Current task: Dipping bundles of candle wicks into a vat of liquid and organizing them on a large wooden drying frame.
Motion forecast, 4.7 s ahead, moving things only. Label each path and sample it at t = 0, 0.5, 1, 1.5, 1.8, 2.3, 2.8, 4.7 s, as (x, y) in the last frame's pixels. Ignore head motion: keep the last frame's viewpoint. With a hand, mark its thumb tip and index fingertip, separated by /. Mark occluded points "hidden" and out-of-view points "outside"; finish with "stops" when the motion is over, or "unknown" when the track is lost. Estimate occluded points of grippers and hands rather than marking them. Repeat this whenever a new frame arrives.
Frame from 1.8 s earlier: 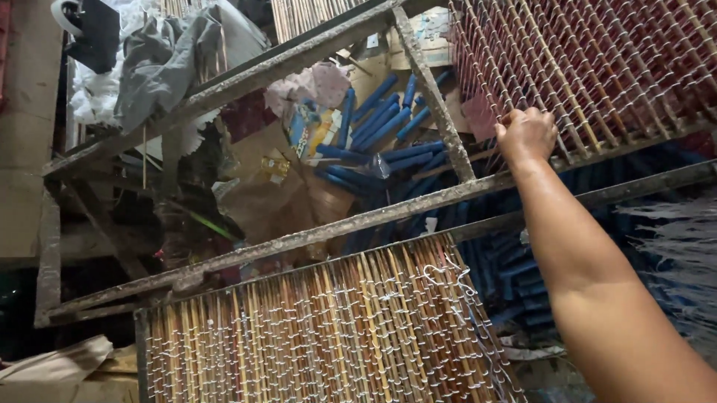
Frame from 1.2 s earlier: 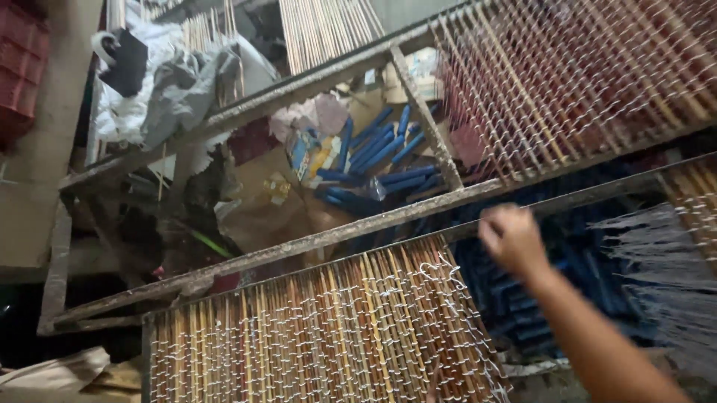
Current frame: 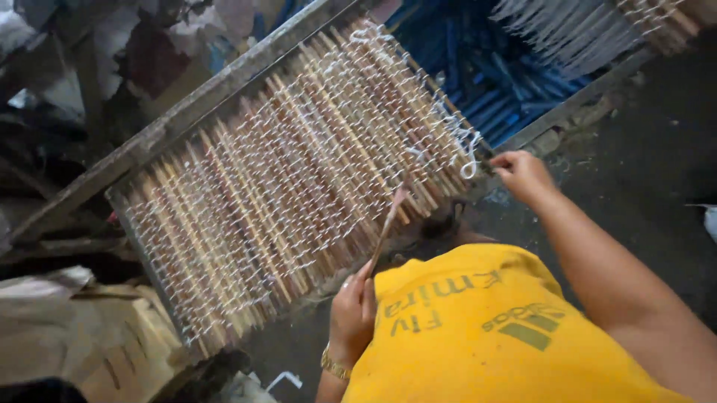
thin wooden stick with pink wax-coated tip: (388, 226) (426, 180) (464, 119) (465, 100) (479, 98) (479, 99) (479, 99) outside
bundle of three wooden rods with hanging wicks: (641, 20) (641, 20) outside outside outside outside outside hidden
left hand: (371, 281)/(373, 260) (411, 239)/(409, 221) (459, 176)/(449, 163) (456, 155)/(449, 143) (467, 158)/(459, 142) (472, 155)/(461, 145) (475, 156)/(461, 147) (710, 211)/outside
right hand: (499, 170)/(491, 165) (572, 83)/(567, 84) (647, 45)/(648, 43) (634, 53)/(630, 55) (636, 49)/(647, 46) (604, 35)/(608, 41) (585, 42)/(594, 43) unknown

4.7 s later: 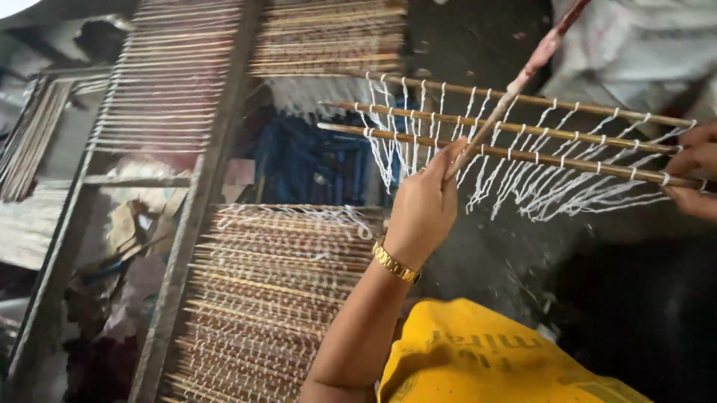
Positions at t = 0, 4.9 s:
thin wooden stick with pink wax-coated tip: (510, 95) outside
left hand: (450, 174)/(464, 139) outside

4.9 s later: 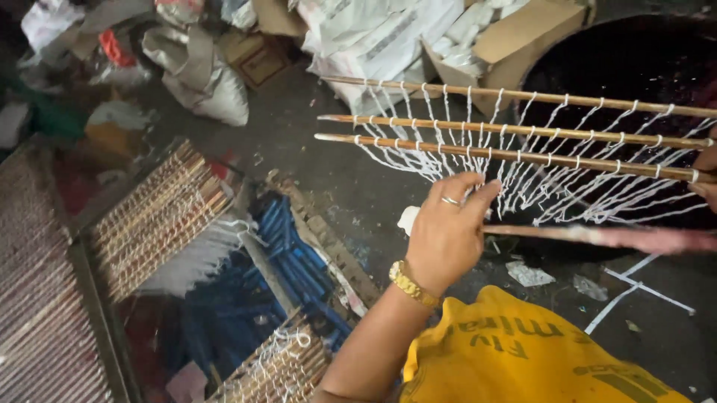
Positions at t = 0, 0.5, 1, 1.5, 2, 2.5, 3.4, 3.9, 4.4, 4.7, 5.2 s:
thin wooden stick with pink wax-coated tip: (599, 236) (517, 274) (550, 78) (489, 153) (502, 150) (464, 257) (479, 192) (474, 191) (496, 182) (490, 183) (484, 184)
bundle of three wooden rods with hanging wicks: hidden hidden (559, 153) (561, 117) (555, 87) (562, 87) (695, 64) (588, 124) (619, 99) (614, 91) (617, 92)
left hand: (476, 202)/(496, 180) (477, 259)/(494, 261) (486, 161)/(502, 127) (440, 226)/(451, 216) (459, 210)/(462, 192) (420, 278)/(426, 281) (433, 235)/(440, 225) (434, 231)/(440, 222) (460, 223)/(465, 216) (456, 222)/(461, 217) (453, 222)/(457, 218)

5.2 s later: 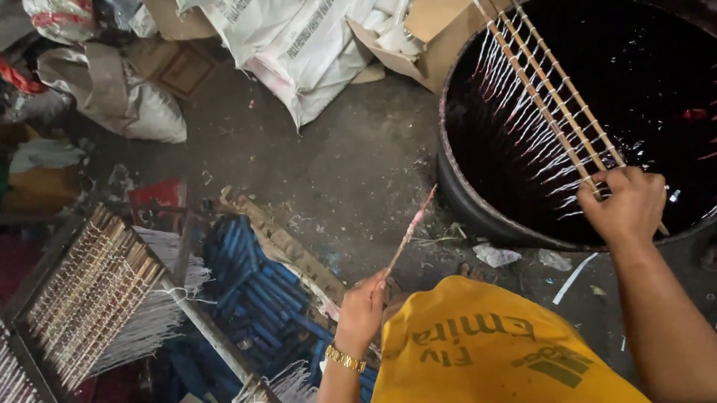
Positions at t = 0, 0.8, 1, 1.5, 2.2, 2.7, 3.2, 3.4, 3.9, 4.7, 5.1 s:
thin wooden stick with pink wax-coated tip: (411, 229) (413, 229) (411, 232) (415, 231) (415, 231) (409, 230) (404, 217) (409, 207) (456, 196) (479, 187) (540, 130)
bundle of three wooden rods with hanging wicks: (547, 92) (544, 98) (545, 100) (545, 101) (548, 106) (543, 107) (541, 104) (557, 93) (583, 59) (624, 12) outside
left hand: (382, 283)/(388, 271) (385, 288)/(390, 274) (385, 289)/(389, 275) (389, 290)/(392, 275) (389, 289)/(392, 273) (385, 286)/(388, 270) (374, 272)/(380, 259) (375, 260)/(386, 243) (398, 238)/(409, 236) (409, 217)/(425, 211) (453, 179)/(475, 169)
right hand: (589, 184)/(596, 179) (580, 190)/(588, 183) (580, 190)/(589, 185) (581, 190)/(590, 183) (579, 189)/(588, 183) (576, 185)/(584, 178) (574, 189)/(583, 180) (604, 179)/(618, 171) (619, 172)/(639, 166) (626, 142)/(655, 136) (640, 109)/(679, 100)

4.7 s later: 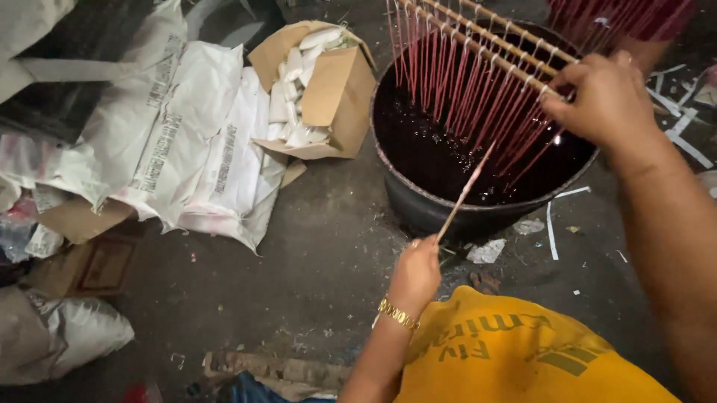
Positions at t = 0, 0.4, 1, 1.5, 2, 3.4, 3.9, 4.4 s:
thin wooden stick with pink wax-coated tip: (466, 191) (484, 126) (454, 205) (502, 149) (459, 204) (440, 143) (431, 100) (422, 149)
bundle of three wooden rods with hanging wicks: (482, 36) (497, 15) (523, 16) (533, 20) (545, 14) outside (495, 3) outside
left hand: (430, 249)/(438, 236) (448, 195)/(456, 179) (431, 242)/(434, 246) (465, 210)/(470, 197) (439, 250)/(441, 247) (417, 213)/(419, 201) (415, 161)/(412, 149) (410, 193)/(413, 191)
right hand: (543, 103)/(554, 90) (541, 77)/(555, 63) (559, 53)/(571, 30) (565, 54)/(580, 30) (579, 47)/(588, 28) (589, 58)/(605, 38) (592, 65)/(602, 47) (611, 53)/(615, 31)

